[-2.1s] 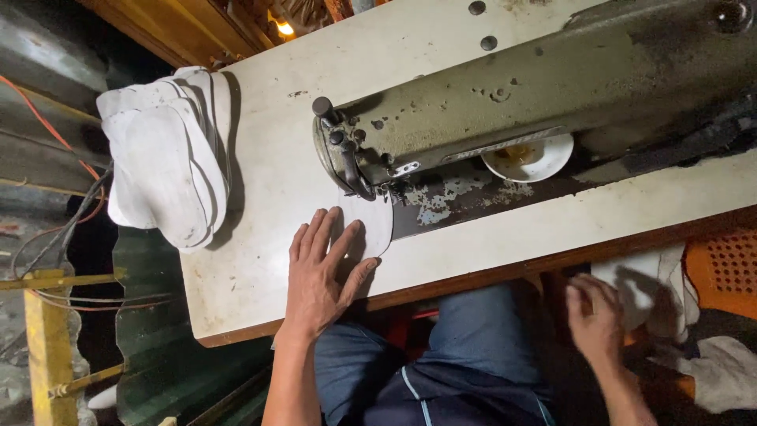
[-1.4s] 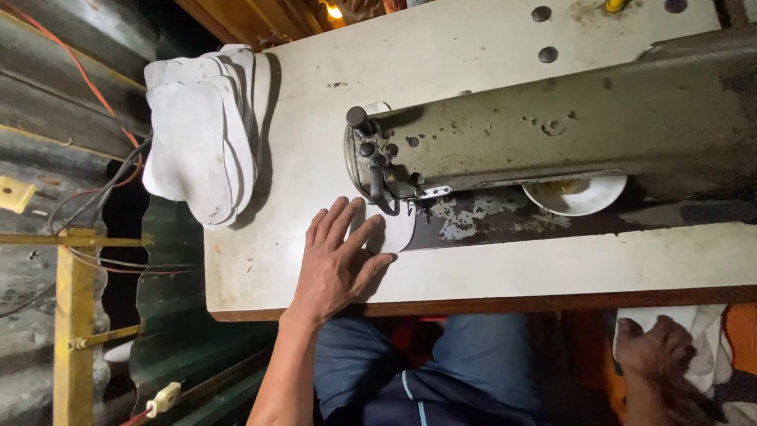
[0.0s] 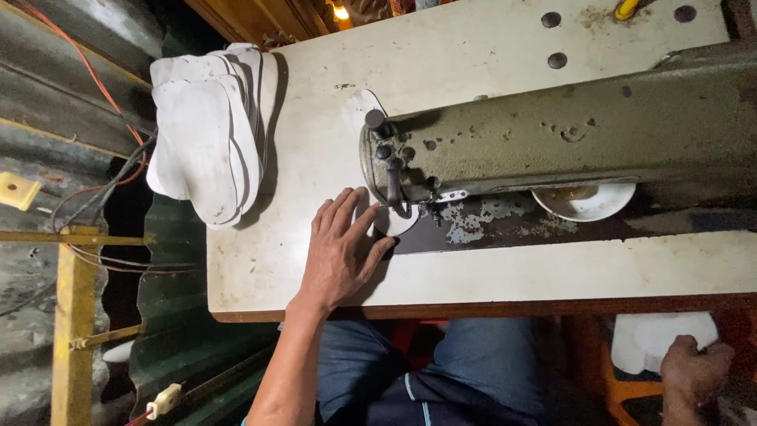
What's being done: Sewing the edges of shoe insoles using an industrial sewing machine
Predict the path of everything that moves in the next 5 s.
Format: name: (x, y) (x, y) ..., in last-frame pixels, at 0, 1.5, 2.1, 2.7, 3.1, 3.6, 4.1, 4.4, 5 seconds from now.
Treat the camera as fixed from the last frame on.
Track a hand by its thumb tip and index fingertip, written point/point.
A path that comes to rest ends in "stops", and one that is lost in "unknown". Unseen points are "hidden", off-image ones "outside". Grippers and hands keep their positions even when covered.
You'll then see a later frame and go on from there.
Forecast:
white shoe insole: (364, 175) (349, 157) (352, 152) (346, 149) (329, 154) (325, 152) (334, 153) (343, 153) (190, 130)
white shoe insole: (662, 337) (416, 302) (406, 291) (404, 274) (407, 268) (408, 257) (410, 245) (407, 244) (404, 237)
left hand: (391, 241)/(378, 205) (386, 252)/(391, 223) (382, 248)/(392, 220) (380, 235)/(382, 205) (367, 222)/(354, 208) (353, 218)/(337, 195) (350, 212)/(324, 190) (344, 213)/(337, 199) (152, 190)/(137, 177)
right hand: (690, 339)/(705, 348) (421, 277)/(424, 255) (409, 276)/(416, 242) (431, 289)/(435, 258) (412, 306)/(419, 261) (413, 335)/(417, 262) (416, 323)/(421, 258) (411, 316)/(418, 252) (409, 301)/(421, 250)

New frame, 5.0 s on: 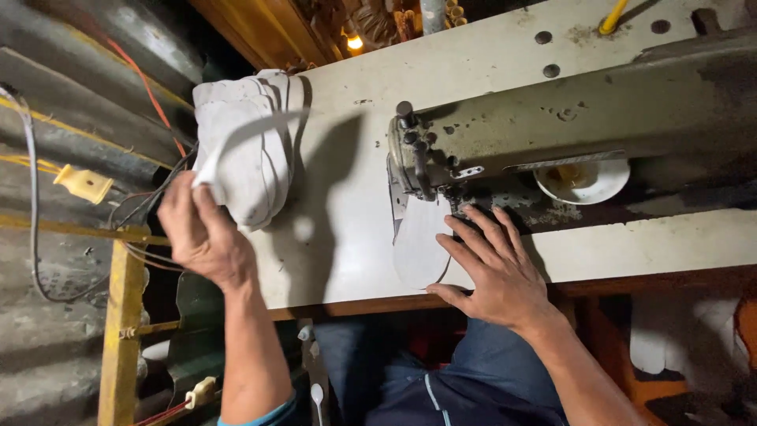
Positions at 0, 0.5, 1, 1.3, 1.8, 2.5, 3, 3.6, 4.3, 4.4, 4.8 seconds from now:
white shoe insole: (237, 137) (218, 145) stops
white shoe insole: (422, 228) (421, 221) (421, 216) (420, 214) (420, 212) (417, 204) (409, 198) (407, 181) (387, 159) (382, 159) (372, 174)
left hand: (206, 186)/(195, 175) (359, 235)/(357, 209) (426, 276)/(409, 227) (425, 270)/(406, 224) (421, 262)/(403, 221) (404, 251)/(406, 229) (394, 250)/(411, 230) (392, 201)/(403, 179) (404, 200)/(397, 175) (404, 203)/(394, 178) (403, 214)/(394, 188)
right hand: (430, 286)/(438, 239) (428, 279)/(437, 231) (433, 268)/(439, 234) (434, 268)/(439, 236) (433, 258)/(444, 232) (431, 249)/(441, 227) (426, 262)/(435, 229) (421, 269)/(434, 225) (420, 266)/(438, 219) stops

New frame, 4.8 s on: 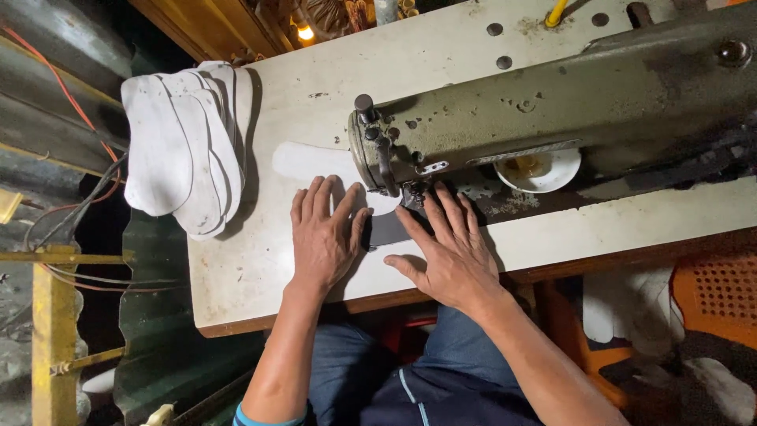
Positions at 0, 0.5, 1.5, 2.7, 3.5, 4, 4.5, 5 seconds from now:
white shoe insole: (332, 172) (329, 208) (356, 233) (375, 245) (380, 237) (381, 231) (380, 223) (378, 218)
left hand: (367, 211)/(356, 185) (374, 232)/(361, 207) (367, 276)/(353, 250) (391, 322)/(375, 291) (399, 311)/(383, 284) (402, 304)/(385, 278) (404, 291)/(386, 269) (408, 283)/(388, 254)
right hand: (388, 263)/(401, 214) (388, 263)/(399, 213) (394, 261)/(401, 209) (399, 254)/(403, 216) stops

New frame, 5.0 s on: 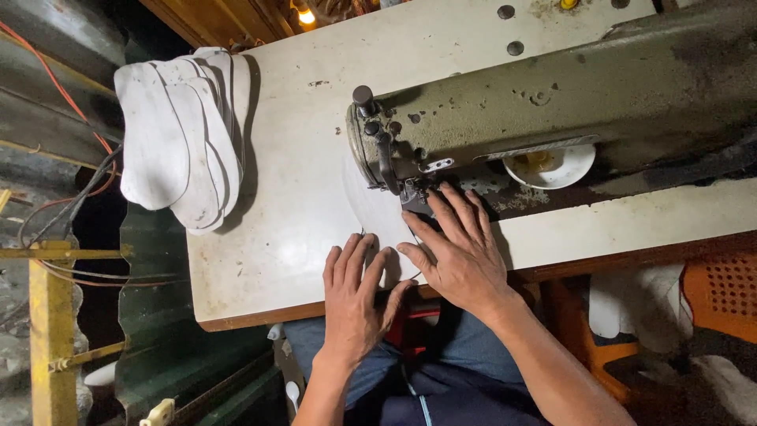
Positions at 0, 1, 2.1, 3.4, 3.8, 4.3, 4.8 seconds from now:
white shoe insole: (378, 213) (377, 205) (378, 200) (378, 196) (379, 195) (379, 191) (373, 171)
left hand: (408, 280)/(388, 251) (419, 265)/(402, 235) (406, 254)/(392, 224) (395, 244)/(383, 213) (394, 240)/(379, 204) (393, 231)/(376, 193) (388, 222)/(372, 183)

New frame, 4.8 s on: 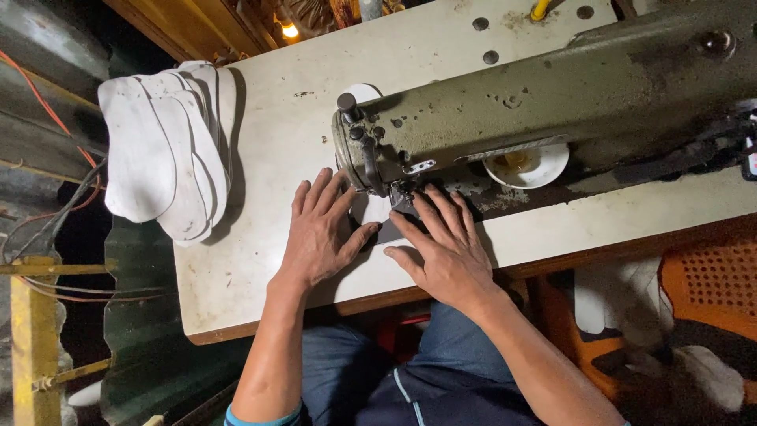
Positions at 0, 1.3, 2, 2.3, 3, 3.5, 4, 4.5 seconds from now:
white shoe insole: (361, 178) (327, 160) (314, 209) (324, 228) (354, 240) (370, 245) (375, 238) (371, 229)
left hand: (377, 227)/(359, 189) (372, 221)/(350, 191) (371, 235)/(350, 211) (374, 244)/(358, 220) (369, 286)/(343, 257) (385, 323)/(373, 298) (386, 316)/(378, 290) (381, 305)/(370, 277)

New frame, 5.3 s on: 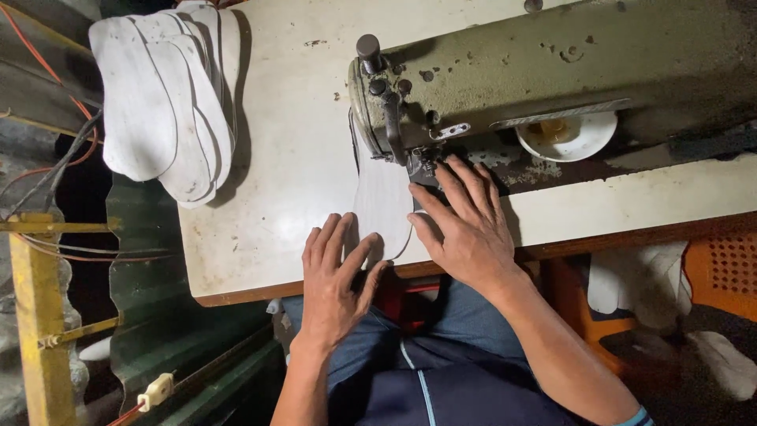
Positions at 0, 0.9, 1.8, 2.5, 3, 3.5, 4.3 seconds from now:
white shoe insole: (382, 189) (379, 180) (376, 170) (373, 161) (367, 152) (359, 138) (352, 128)
left hand: (385, 262)/(374, 237) (383, 243)/(370, 213) (388, 231)/(374, 189) (390, 219)/(373, 177) (392, 215)/(372, 170) (388, 209)/(373, 167) (382, 196)/(372, 161)
right hand: (409, 217)/(412, 191) (410, 218)/(411, 197) (409, 219)/(410, 199) (408, 223)/(409, 197) (404, 227)/(410, 193) stops

